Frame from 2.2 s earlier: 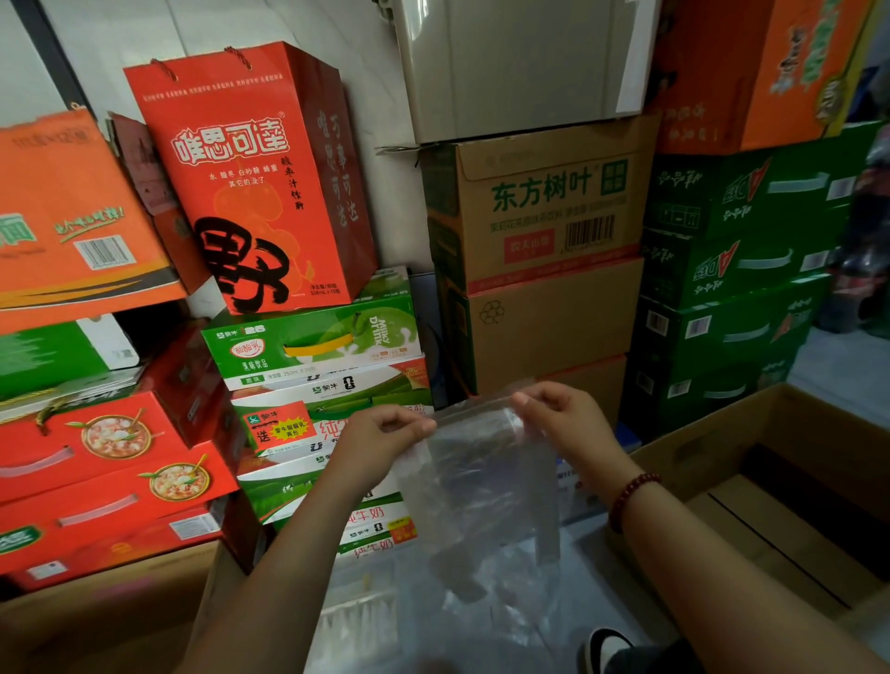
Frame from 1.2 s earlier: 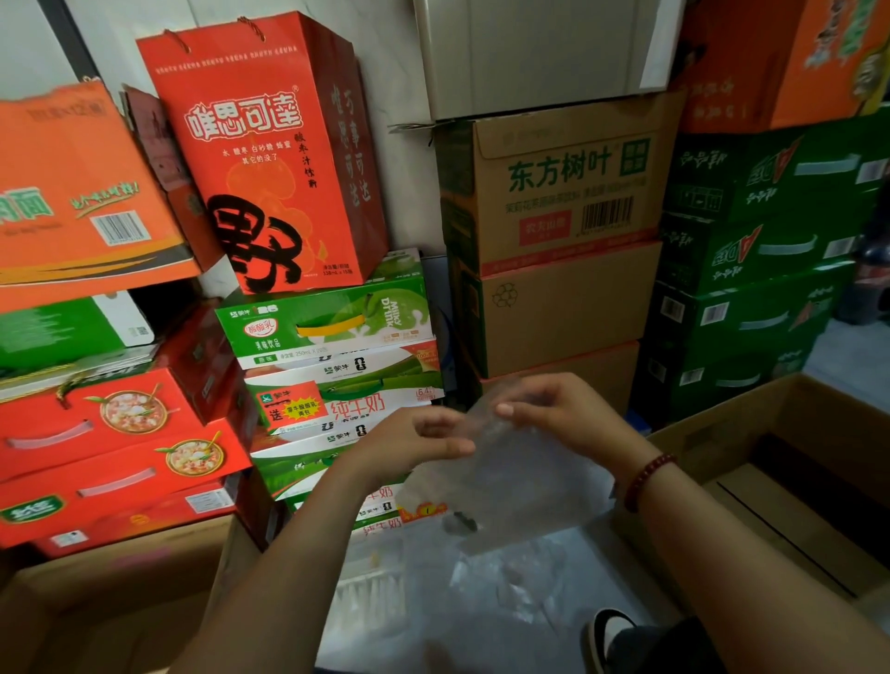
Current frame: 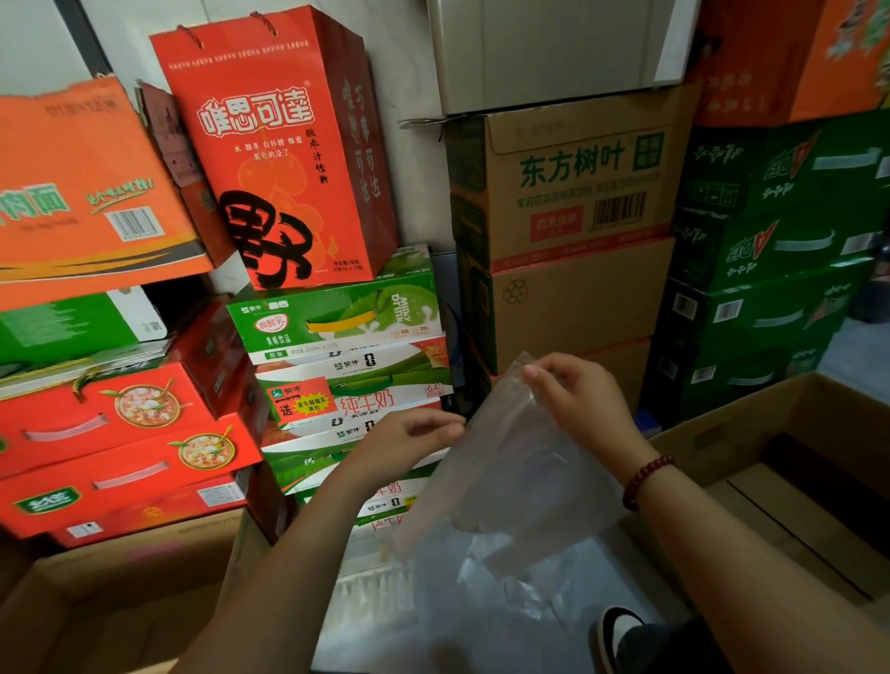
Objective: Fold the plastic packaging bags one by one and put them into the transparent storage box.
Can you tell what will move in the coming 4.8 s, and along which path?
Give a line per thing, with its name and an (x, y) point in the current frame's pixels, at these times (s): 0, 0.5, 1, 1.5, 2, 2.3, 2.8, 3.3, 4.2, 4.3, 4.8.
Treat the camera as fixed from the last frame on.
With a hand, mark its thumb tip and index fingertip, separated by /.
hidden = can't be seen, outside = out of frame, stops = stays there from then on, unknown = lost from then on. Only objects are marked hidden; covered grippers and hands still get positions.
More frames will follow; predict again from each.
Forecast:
clear plastic bag with handles: (515, 479) (464, 442) (473, 428) (503, 420) (496, 419) (484, 410) (486, 416) (489, 406) (506, 448) (506, 474) (505, 432)
left hand: (465, 425)/(472, 420) (427, 393)/(440, 404) (403, 370)/(419, 383) (443, 401)/(446, 376) (438, 402)/(437, 404) (413, 364)/(427, 384) (402, 350)/(413, 368) (423, 362)/(433, 394) (431, 369)/(464, 402) (456, 397)/(475, 430) (468, 403)/(480, 416)
right hand: (527, 366)/(521, 384) (529, 433)/(537, 444) (516, 407)/(507, 399) (541, 378)/(527, 372) (547, 387)/(541, 393) (551, 362)/(543, 375) (559, 351)/(551, 365) (563, 345)/(554, 359) (550, 371)/(552, 392) (542, 383)/(546, 402) (570, 335)/(519, 374)

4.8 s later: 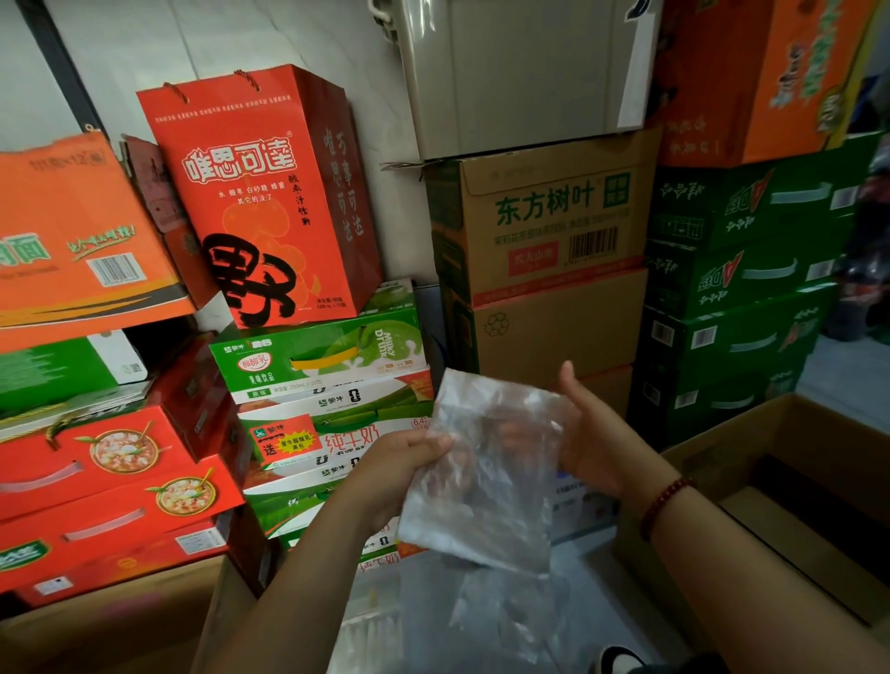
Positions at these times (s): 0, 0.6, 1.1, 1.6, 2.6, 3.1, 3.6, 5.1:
clear plastic bag with handles: (487, 470) (498, 439) (516, 441) (499, 420) (466, 430) (480, 425) (478, 417) (471, 411)
left hand: (450, 441)/(462, 454) (458, 417)/(461, 409) (465, 431)/(483, 422) (428, 419)/(459, 420) (426, 397)/(407, 373) (465, 419)/(458, 377) (458, 426)/(443, 370) (457, 404)/(463, 428)
right hand: (546, 371)/(500, 410) (483, 434)/(483, 438) (501, 432)/(500, 435) (514, 413)/(509, 418) (501, 431)/(483, 406) (510, 421)/(495, 376) (517, 418)/(502, 371) (499, 409)/(491, 425)

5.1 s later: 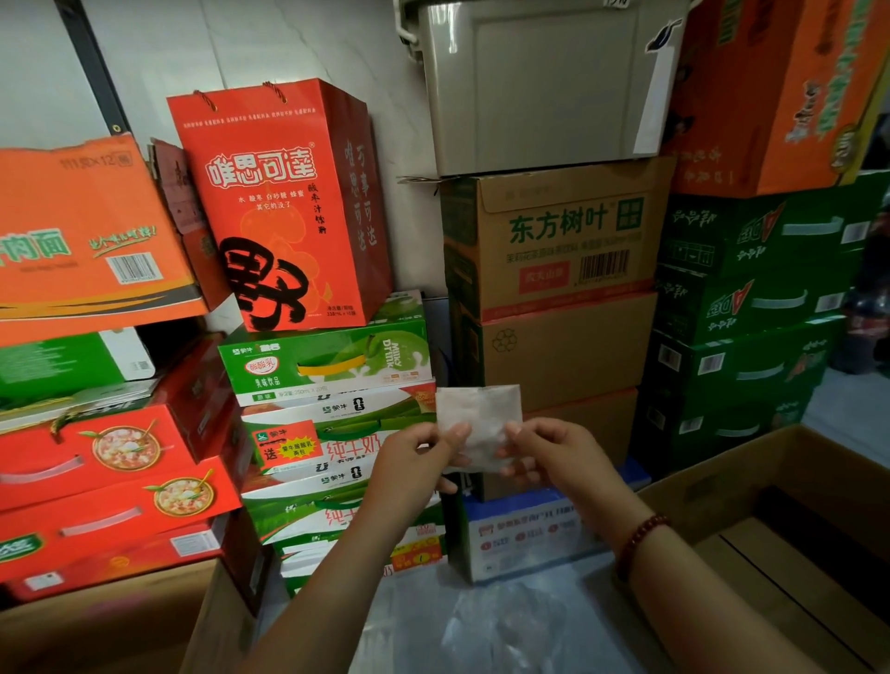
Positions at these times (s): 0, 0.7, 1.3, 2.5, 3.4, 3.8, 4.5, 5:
clear plastic bag with handles: (478, 427) (476, 406) (467, 430) (497, 485) (479, 428) (478, 428) (416, 449) (358, 501)
left hand: (465, 420)/(469, 444) (452, 411)/(459, 440) (452, 412)/(430, 389) (484, 443)/(492, 449) (465, 429)/(472, 440) (467, 419)/(464, 429) (401, 430)/(403, 435) (350, 495)/(350, 492)
right hand: (507, 426)/(497, 443) (505, 418)/(503, 442) (495, 433)/(505, 444) (495, 432)/(492, 439) (499, 426)/(492, 445) (494, 428)/(499, 447) (423, 429)/(437, 451) (367, 487)/(362, 483)

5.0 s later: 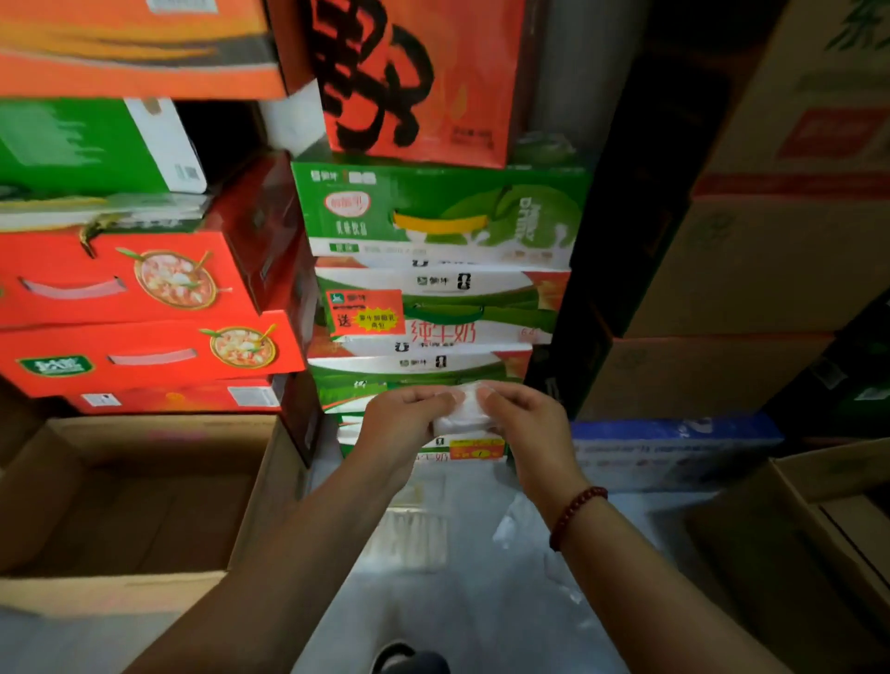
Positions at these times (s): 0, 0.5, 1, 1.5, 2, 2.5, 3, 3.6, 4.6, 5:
clear plastic bag with handles: (466, 410) (445, 459) (428, 505) (403, 524) (358, 535) (346, 537) (346, 530) (348, 535) (357, 535) (357, 535)
left hand: (454, 399)/(457, 398) (437, 446)/(441, 443) (424, 499)/(427, 494) (393, 524)/(393, 514) (349, 550)/(349, 542) (350, 539)/(347, 528) (355, 578)/(350, 580) (352, 533)/(335, 532) (523, 523)/(513, 508) (551, 521)/(522, 501)
right hand: (479, 395)/(473, 389) (456, 443)/(461, 451) (440, 490)/(445, 487) (407, 502)/(414, 502) (359, 521)/(357, 513) (352, 518)/(347, 516) (351, 510)/(348, 503) (355, 520)/(357, 515) (561, 545)/(576, 522) (566, 546)/(588, 529)

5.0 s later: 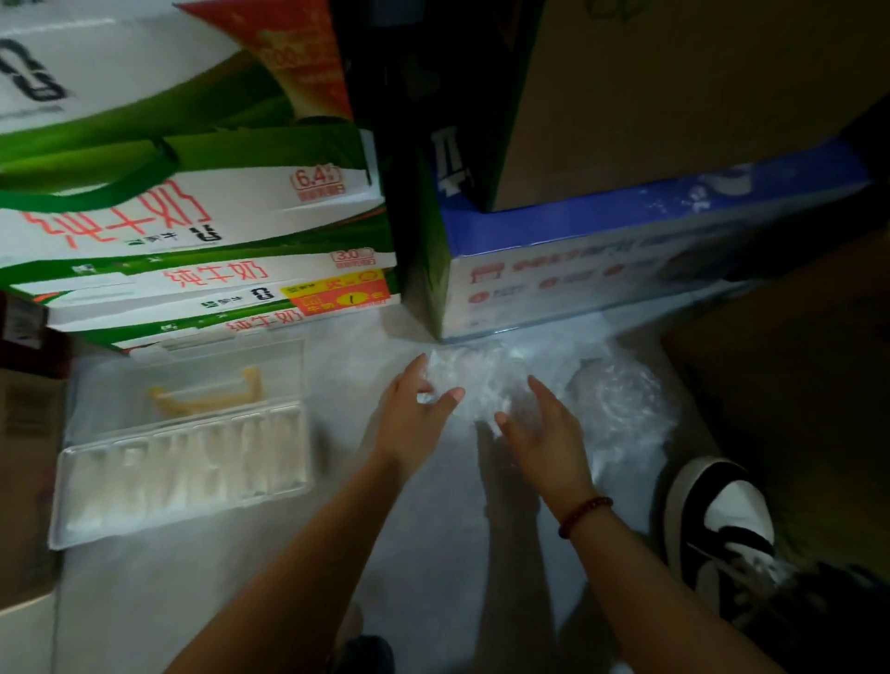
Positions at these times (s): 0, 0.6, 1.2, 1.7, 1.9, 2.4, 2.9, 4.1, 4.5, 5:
crumpled clear plastic bag: (480, 389) (462, 385) outside hidden hidden hidden hidden hidden hidden hidden
left hand: (469, 384)/(427, 356) (399, 349)/(401, 389) unknown
right hand: (494, 412)/(527, 377) (530, 378)/(530, 394) unknown

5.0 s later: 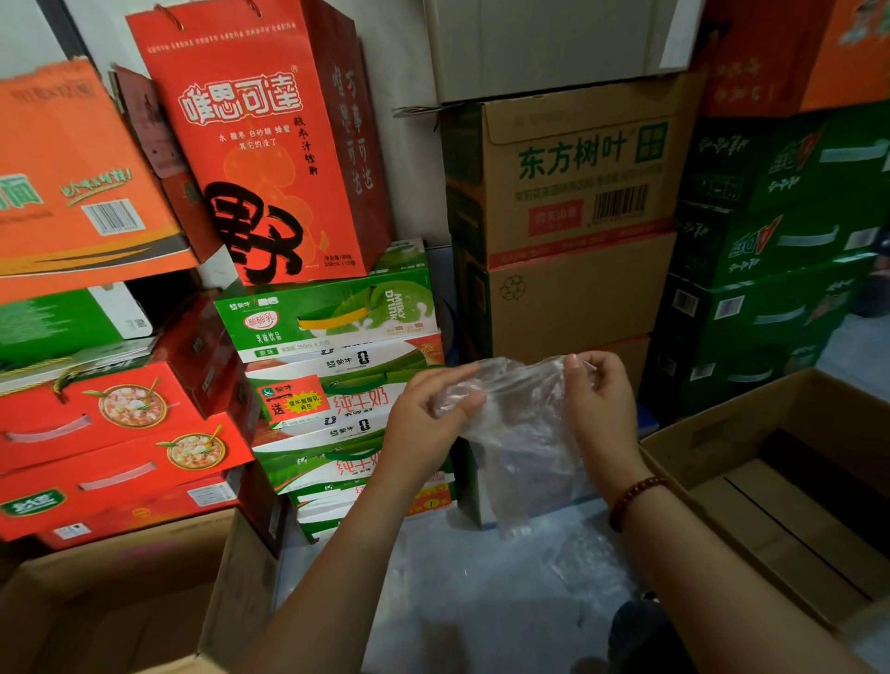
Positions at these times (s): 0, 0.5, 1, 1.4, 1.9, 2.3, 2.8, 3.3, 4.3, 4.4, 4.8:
crumpled clear plastic bag: (515, 428) (505, 435) (476, 448) (474, 457) (479, 461) (488, 481) (506, 469) (530, 441) (514, 441) (520, 452) (496, 468)
left hand: (483, 391)/(483, 365) (432, 367)/(444, 369) (385, 360)/(412, 370) (400, 360)/(425, 374) (419, 364)/(437, 400) (471, 379)/(483, 408) (465, 398)/(477, 407) (451, 400)/(454, 393) (377, 397)/(383, 395) (393, 393)/(395, 388) (483, 405)/(491, 406)
right hand: (572, 353)/(568, 360) (565, 355)/(564, 365) (553, 357)/(548, 366) (518, 376)/(511, 389) (537, 365)/(530, 366) (501, 397)/(503, 404) (525, 378)/(522, 391) (573, 359)/(567, 376) (578, 349)/(563, 374) (559, 356)/(548, 377) (491, 391)/(491, 398)

